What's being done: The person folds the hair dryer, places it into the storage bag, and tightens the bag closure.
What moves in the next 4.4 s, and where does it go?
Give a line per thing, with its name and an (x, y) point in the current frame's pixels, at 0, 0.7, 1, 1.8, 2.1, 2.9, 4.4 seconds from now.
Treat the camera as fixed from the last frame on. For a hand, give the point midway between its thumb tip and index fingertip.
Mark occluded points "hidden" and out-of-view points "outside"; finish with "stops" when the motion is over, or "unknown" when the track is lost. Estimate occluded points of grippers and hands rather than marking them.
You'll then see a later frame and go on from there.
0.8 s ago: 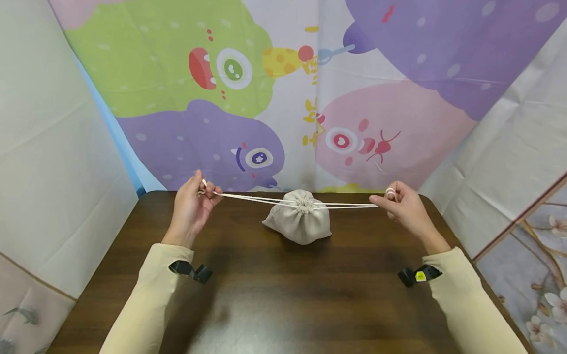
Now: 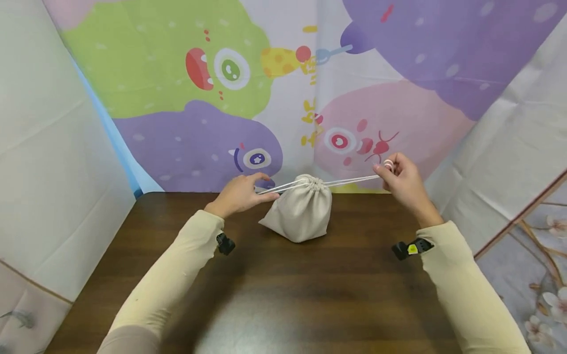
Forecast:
beige drawstring storage bag: (299, 210) (304, 226) (302, 227) (327, 247) (331, 247) (292, 231) (303, 210)
left hand: (273, 188) (259, 166) (263, 161) (293, 221) (304, 224) (279, 199) (290, 187)
right hand: (373, 169) (368, 139) (361, 130) (363, 126) (364, 125) (371, 144) (312, 180)

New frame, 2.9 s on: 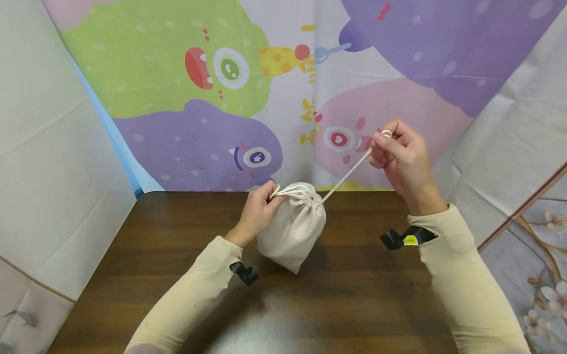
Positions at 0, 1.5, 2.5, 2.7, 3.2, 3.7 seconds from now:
beige drawstring storage bag: (292, 228) (304, 207) (299, 215) (296, 218) (290, 225) (300, 237)
left hand: (279, 197) (290, 185) (284, 215) (286, 219) (279, 224) (286, 231)
right hand: (370, 141) (312, 178) (302, 198) (299, 205) (294, 217) (302, 237)

